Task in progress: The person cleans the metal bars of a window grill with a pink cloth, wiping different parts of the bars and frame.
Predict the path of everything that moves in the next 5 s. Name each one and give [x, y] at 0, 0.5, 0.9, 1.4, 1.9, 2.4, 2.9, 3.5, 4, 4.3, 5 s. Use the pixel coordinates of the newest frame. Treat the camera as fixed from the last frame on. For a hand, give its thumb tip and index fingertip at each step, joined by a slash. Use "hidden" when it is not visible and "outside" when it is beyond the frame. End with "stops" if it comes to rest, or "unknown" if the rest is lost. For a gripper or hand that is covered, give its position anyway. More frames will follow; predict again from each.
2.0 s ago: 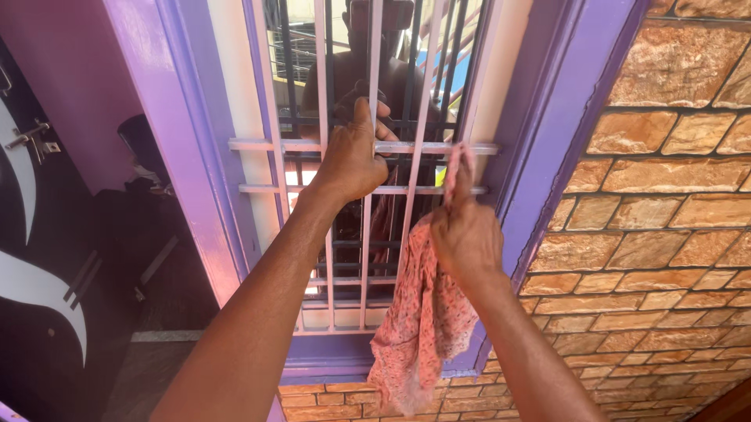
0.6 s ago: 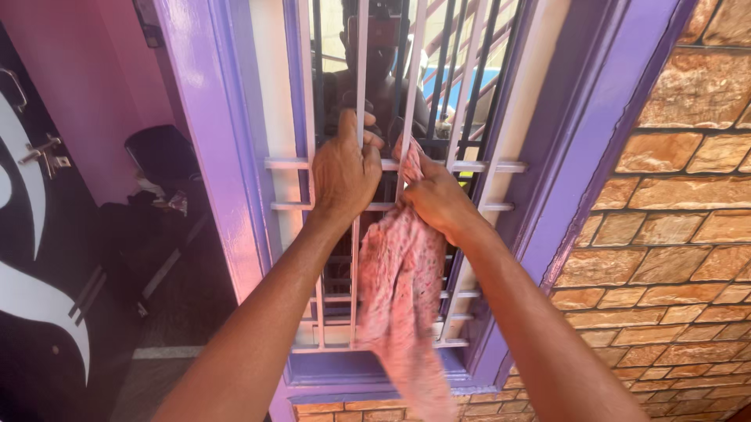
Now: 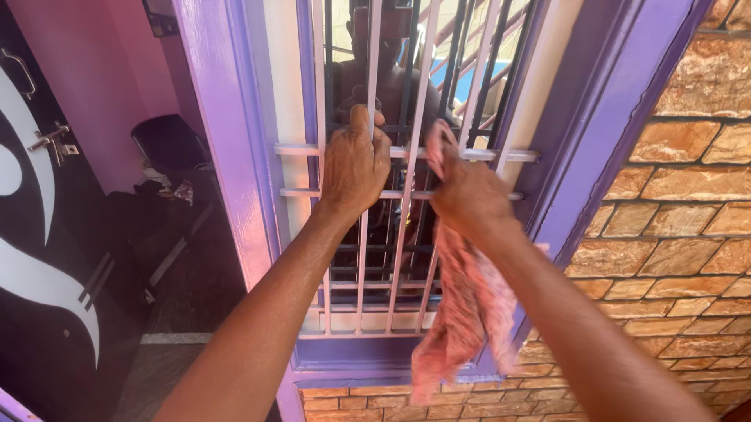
pink patterned cloth: [467, 287] [426, 283] [440, 293] [454, 308] [413, 291] [396, 287] [342, 277] [378, 277] [349, 284] [351, 291] [358, 294]
left hand: [378, 136]/[374, 119] [388, 124]/[373, 135] [387, 125]/[372, 135] [375, 125]/[359, 96] [327, 129]/[324, 127] [331, 117]/[324, 142] [312, 110]/[330, 116] [317, 154]/[324, 106] [301, 153]/[324, 108] [295, 162]/[324, 116] [282, 135]/[295, 96]
right hand: [445, 192]/[444, 141] [443, 192]/[436, 148] [442, 200]/[434, 156] [433, 219]/[412, 171] [398, 190]/[394, 148] [398, 190]/[388, 143] [350, 191]/[334, 147] [353, 175]/[348, 132] [354, 189]/[341, 144] [338, 180]/[335, 141] [349, 200]/[335, 149]

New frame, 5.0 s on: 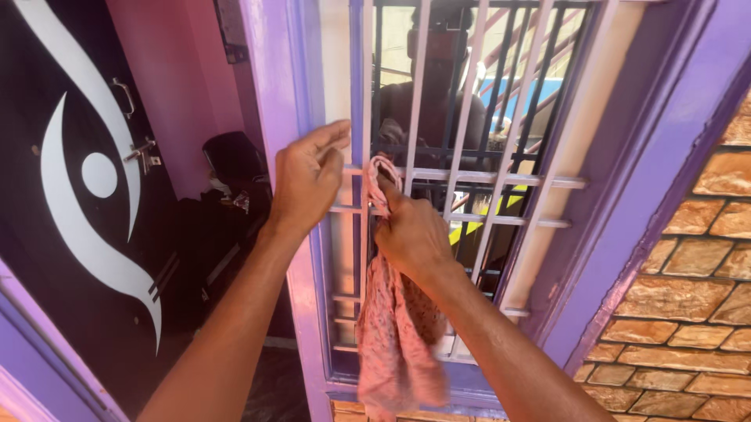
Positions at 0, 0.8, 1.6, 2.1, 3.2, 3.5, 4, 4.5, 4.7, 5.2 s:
pink patterned cloth: [394, 314] [372, 290] [365, 305] [372, 317] [371, 325] [377, 336] [401, 329] [402, 319] [406, 324] [402, 330]
left hand: [330, 155]/[344, 118] [355, 133]/[366, 124] [349, 124]/[360, 138] [365, 152]/[357, 149] [329, 183]/[332, 168] [322, 171]/[344, 183] [353, 169]/[359, 195] [364, 180]/[360, 201] [366, 177]/[363, 197] [377, 168]/[369, 203]
right hand: [390, 219]/[379, 169] [341, 203]/[343, 170] [363, 217]/[355, 167] [310, 197]/[323, 170] [358, 242]/[347, 194] [351, 239]/[340, 197] [382, 242]/[383, 216] [379, 237]/[381, 209] [379, 241]/[375, 198] [394, 247]/[392, 214]

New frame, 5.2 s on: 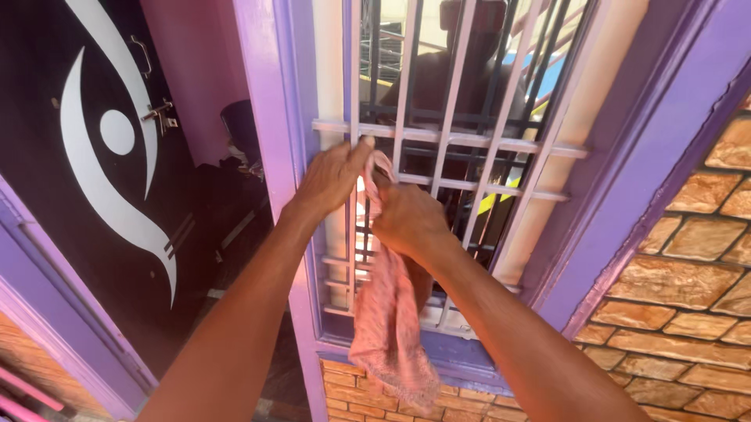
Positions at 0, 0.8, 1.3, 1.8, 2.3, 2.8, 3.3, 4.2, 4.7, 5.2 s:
pink patterned cloth: [390, 299] [395, 309] [378, 276] [386, 280] [403, 303] [432, 311] [423, 324] [435, 291] [462, 310] [466, 308]
left hand: [374, 135]/[366, 171] [361, 130]/[373, 157] [374, 160]/[370, 159] [369, 152]/[369, 156] [390, 166]/[361, 139] [378, 172]/[358, 151] [395, 190]/[364, 156] [432, 179]/[417, 180] [422, 182]/[407, 181] [423, 183]/[407, 182]
right hand: [387, 217]/[388, 184] [410, 243]/[402, 194] [381, 202]/[371, 192] [388, 210]/[390, 170] [424, 230]/[432, 194] [429, 229]/[426, 183] [414, 224]/[418, 191] [452, 201]/[459, 162] [493, 224]/[487, 199] [497, 230]/[508, 185]

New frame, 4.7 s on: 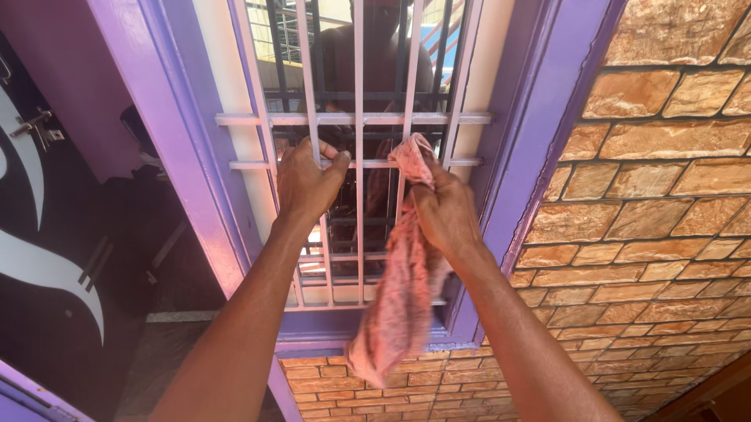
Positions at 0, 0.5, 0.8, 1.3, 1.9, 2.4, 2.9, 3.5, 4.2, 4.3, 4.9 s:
pink patterned cloth: [401, 275] [406, 273] [416, 274] [405, 273] [439, 289] [436, 270] [421, 259] [405, 228] [406, 236] [416, 206] [412, 229]
left hand: [345, 159]/[331, 160] [347, 160]/[332, 161] [347, 161]/[333, 161] [354, 156]/[325, 144] [347, 156]/[320, 145] [349, 161]/[323, 150] [348, 156]/[324, 144] [341, 155]/[316, 137] [327, 158]/[303, 133] [329, 158]/[304, 133] [336, 159]/[307, 131]
right hand: [417, 190]/[410, 167] [423, 195]/[429, 151] [429, 187]/[426, 154] [411, 186]/[419, 157] [459, 201]/[471, 176] [452, 188]/[462, 160] [445, 204]/[461, 166] [426, 182]/[416, 173] [434, 194]/[425, 174] [443, 159]/[454, 120] [428, 186]/[424, 171]

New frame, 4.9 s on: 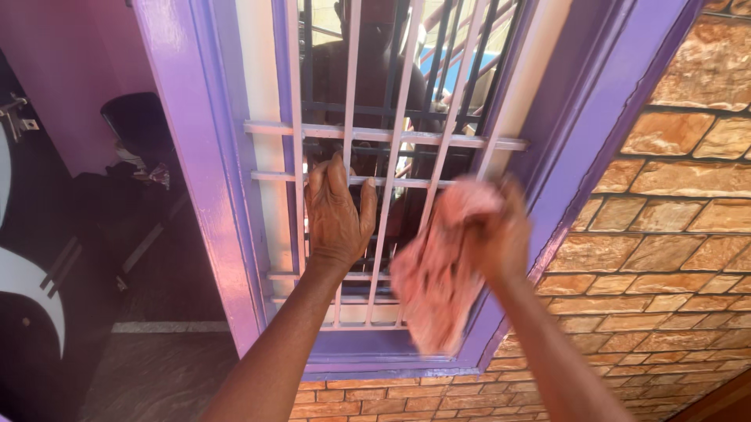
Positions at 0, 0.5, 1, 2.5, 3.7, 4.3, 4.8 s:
pink patterned cloth: [444, 260] [428, 268] [408, 261] [427, 187] [381, 222] [371, 273] [367, 280]
left hand: [368, 182]/[341, 151] [375, 180]/[339, 144] [366, 176]/[334, 144] [355, 171]/[334, 143] [350, 157]/[341, 124] [352, 189]/[334, 140] [318, 228]/[346, 229]
right hand: [463, 215]/[460, 199] [465, 221]/[458, 206] [407, 239]/[408, 224] [442, 133]/[453, 111] [390, 188]/[394, 145] [372, 255]/[363, 220] [372, 271]/[370, 244]

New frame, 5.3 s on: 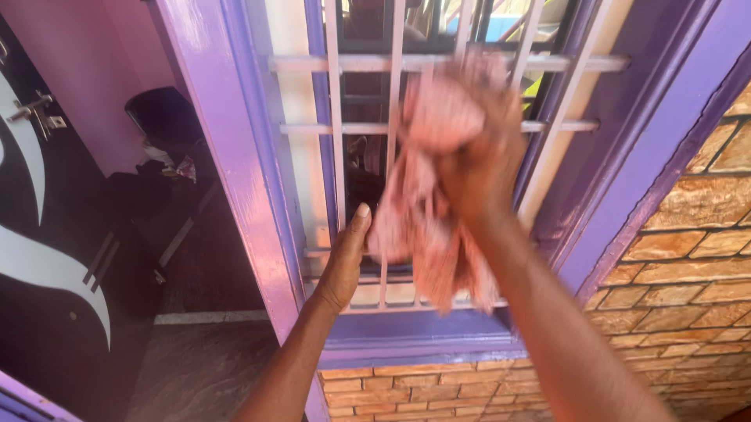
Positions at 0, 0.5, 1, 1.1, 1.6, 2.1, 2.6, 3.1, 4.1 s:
pink patterned cloth: [437, 188] [415, 185] [382, 245] [385, 201] [383, 249] [384, 256] [378, 278] [351, 202] [332, 181]
left hand: [362, 211]/[391, 217] [364, 207]/[387, 231] [332, 194]/[354, 219] [333, 196]/[357, 201] [333, 189]/[351, 220] [329, 168]/[370, 166] [308, 141]/[351, 142] [296, 125]/[349, 123] [293, 203]/[327, 182]
right hand: [400, 132]/[445, 77] [437, 160]/[438, 112] [384, 226]/[373, 193] [384, 157]/[379, 130] [388, 225]/[378, 200] [388, 237]/[375, 213] [382, 253]/[373, 230] [377, 163]/[367, 142] [326, 150]/[314, 126]

